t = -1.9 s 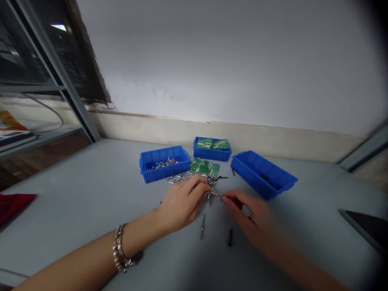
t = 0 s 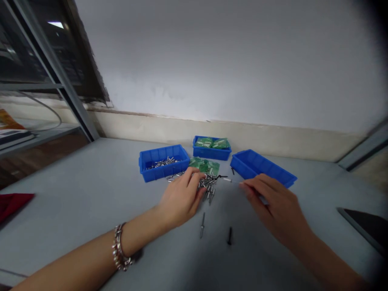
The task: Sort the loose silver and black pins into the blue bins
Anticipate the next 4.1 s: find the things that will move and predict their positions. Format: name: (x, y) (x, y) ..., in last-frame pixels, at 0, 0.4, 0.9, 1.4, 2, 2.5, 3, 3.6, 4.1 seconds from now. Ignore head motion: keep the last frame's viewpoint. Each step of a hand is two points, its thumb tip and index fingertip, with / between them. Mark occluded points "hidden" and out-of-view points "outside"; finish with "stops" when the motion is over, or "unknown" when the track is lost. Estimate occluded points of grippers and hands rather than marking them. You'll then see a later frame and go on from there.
silver rivet pin: (233, 181) (269, 168) (265, 176) hidden hidden hidden hidden hidden hidden
left hand: (203, 187)/(205, 178) (179, 178)/(183, 176) (178, 183)/(179, 183) (172, 186)/(177, 182) (172, 184)/(178, 180) (171, 184)/(176, 180) (194, 185)/(199, 185) (201, 193)/(204, 193) (202, 190)/(203, 191)
right hand: (244, 187)/(239, 190) (275, 171)/(282, 185) (270, 178)/(276, 189) (269, 179)/(272, 182) (251, 183)/(249, 186) (249, 183)/(247, 189) (226, 201)/(218, 198) (226, 198)/(221, 201) (229, 198)/(218, 196)

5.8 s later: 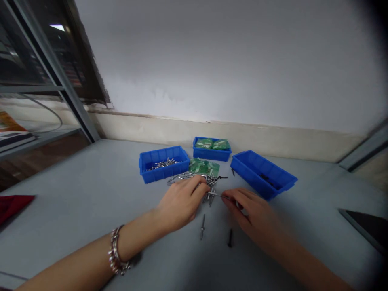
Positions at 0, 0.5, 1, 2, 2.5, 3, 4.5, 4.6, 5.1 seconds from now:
left hand: (199, 193)/(207, 192) (207, 194)/(209, 191) (205, 193)/(208, 193) (199, 194)/(208, 192) (205, 193)/(209, 193) stops

